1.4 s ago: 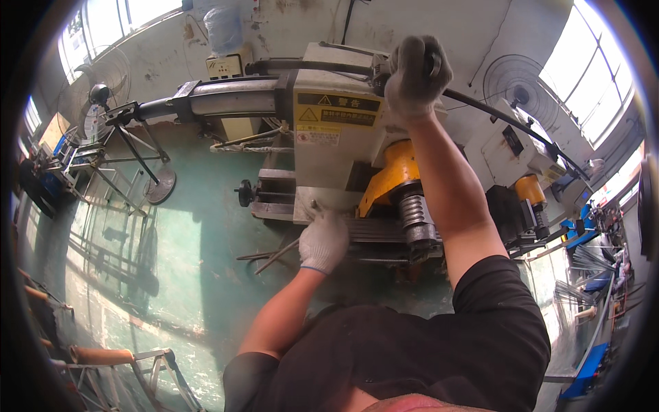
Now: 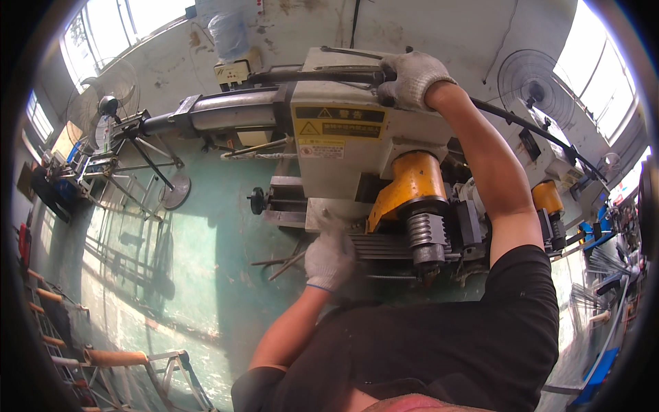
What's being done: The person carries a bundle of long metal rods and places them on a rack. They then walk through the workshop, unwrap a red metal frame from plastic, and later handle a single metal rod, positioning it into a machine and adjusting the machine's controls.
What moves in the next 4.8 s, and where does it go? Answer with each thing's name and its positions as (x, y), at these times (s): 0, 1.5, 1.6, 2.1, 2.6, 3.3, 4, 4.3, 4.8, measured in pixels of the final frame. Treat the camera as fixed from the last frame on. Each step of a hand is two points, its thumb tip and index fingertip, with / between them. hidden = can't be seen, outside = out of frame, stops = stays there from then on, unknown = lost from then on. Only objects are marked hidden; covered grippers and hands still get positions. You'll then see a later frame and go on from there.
small dark metal part: hidden hidden hidden hidden hidden (427, 85) (514, 118) (493, 264) (440, 338)
left hand: (347, 238)/(339, 237) (344, 237)/(335, 235) (343, 237)/(334, 235) (343, 238)/(335, 235) (341, 237)/(334, 235) (337, 238)/(332, 233) (299, 360)/(299, 360) (287, 366)/(290, 368) (312, 350)/(313, 346)
right hand: (381, 86)/(385, 68) (402, 58)/(396, 54) (403, 54)/(397, 50) (414, 49)/(409, 56) (422, 54)/(418, 55) (420, 69)/(414, 64) (531, 96)/(510, 98) (506, 248)/(496, 252) (434, 335)/(436, 335)

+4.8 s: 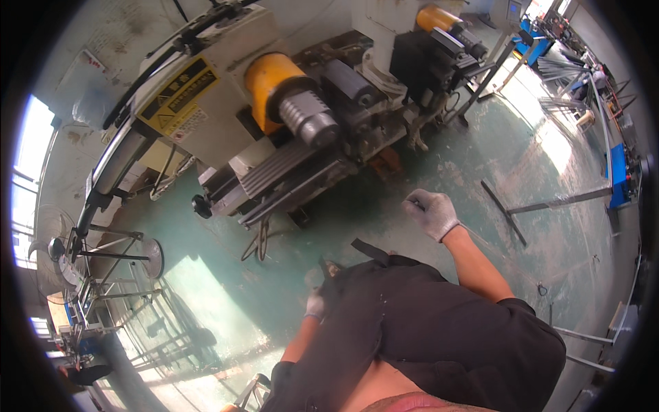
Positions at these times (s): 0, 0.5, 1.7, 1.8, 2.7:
small dark metal part: (416, 204) (446, 228) (403, 233) (394, 229) (333, 273)
flat black plate: hidden hidden (310, 283) (321, 261) (336, 314)
left hand: (331, 292)/(331, 289) (337, 288)/(336, 287) (300, 283)/(296, 281) (311, 267)/(305, 264) (335, 314)/(336, 295)
right hand: (406, 205)/(409, 204) (438, 229)/(439, 226) (393, 237)/(391, 233) (384, 235)/(381, 228) (322, 287)/(316, 271)

